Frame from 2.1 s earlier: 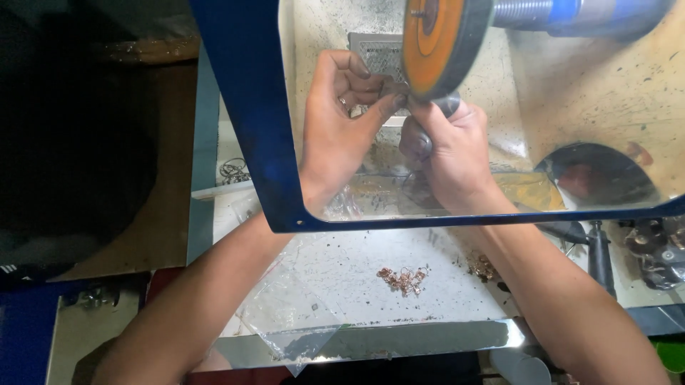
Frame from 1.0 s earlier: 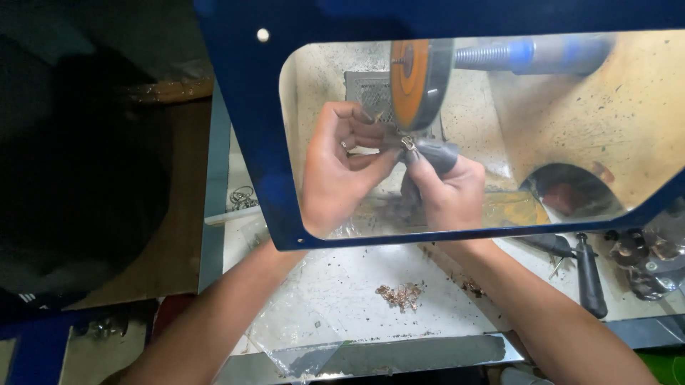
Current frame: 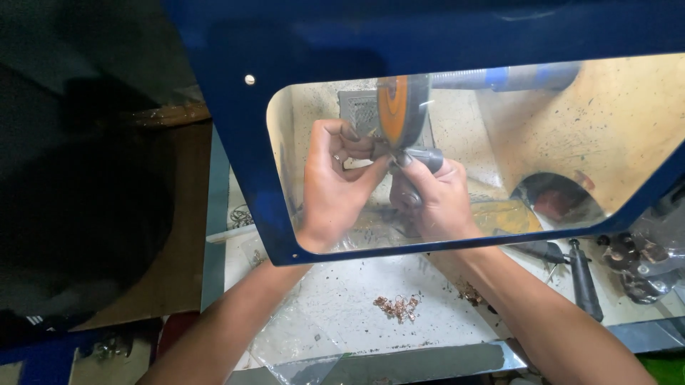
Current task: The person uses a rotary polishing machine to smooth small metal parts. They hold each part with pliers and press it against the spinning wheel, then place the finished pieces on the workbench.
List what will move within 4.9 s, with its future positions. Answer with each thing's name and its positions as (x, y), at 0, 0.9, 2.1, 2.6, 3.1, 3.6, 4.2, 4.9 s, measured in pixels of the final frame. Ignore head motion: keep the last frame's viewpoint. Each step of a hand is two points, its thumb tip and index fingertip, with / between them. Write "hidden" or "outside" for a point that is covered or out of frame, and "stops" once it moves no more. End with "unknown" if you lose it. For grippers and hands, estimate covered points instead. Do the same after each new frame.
dark gray tapered mandrel: (415, 156) (416, 182) (402, 152) (398, 154) (400, 181) (398, 185) (406, 157) (400, 155)
small metal ring: (396, 154) (403, 179) (384, 149) (384, 152) (387, 184) (386, 183) (389, 156) (382, 153)
left hand: (389, 159)/(356, 138) (397, 191)/(371, 160) (375, 153)/(344, 106) (374, 157)/(346, 107) (378, 195)/(381, 145) (376, 179)/(367, 127) (377, 153)/(374, 139) (370, 153)/(352, 138)
right hand: (396, 153)/(404, 188) (393, 190)/(388, 200) (384, 149)/(400, 170) (385, 151)/(403, 181) (385, 194)/(387, 210) (387, 191)/(391, 215) (395, 159)/(396, 197) (386, 149)/(392, 191)

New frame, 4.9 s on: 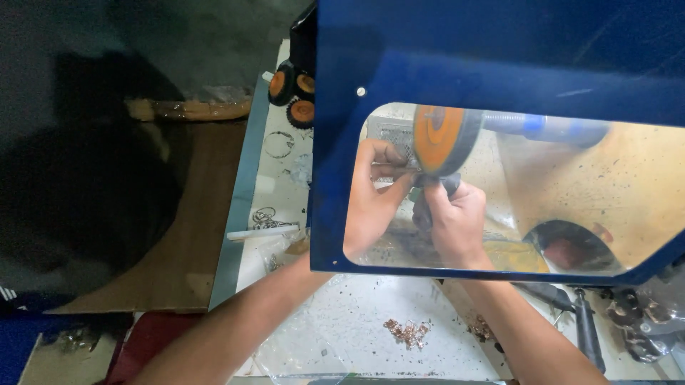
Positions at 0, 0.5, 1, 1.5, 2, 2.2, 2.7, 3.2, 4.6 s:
dark gray tapered mandrel: (437, 181) (446, 205) (446, 201) (435, 188) (445, 198) (444, 200) (440, 187) stops
small metal ring: (420, 176) (432, 204) (423, 196) (415, 189) (432, 192) (432, 193) (428, 184) (424, 184) (429, 187)
left hand: (412, 175)/(396, 158) (430, 199)/(449, 191) (433, 197)/(467, 182) (415, 195)/(432, 169) (426, 194)/(441, 204) (424, 190)/(437, 200) (413, 194)/(412, 167) (415, 191)/(415, 169) (422, 194)/(422, 175)
right hand: (421, 174)/(421, 215) (426, 210)/(430, 240) (435, 204)/(422, 231) (429, 203)/(414, 215) (416, 202)/(410, 226) (416, 203)/(413, 232) (425, 189)/(429, 213) (425, 185)/(427, 209) (432, 187)/(435, 208)

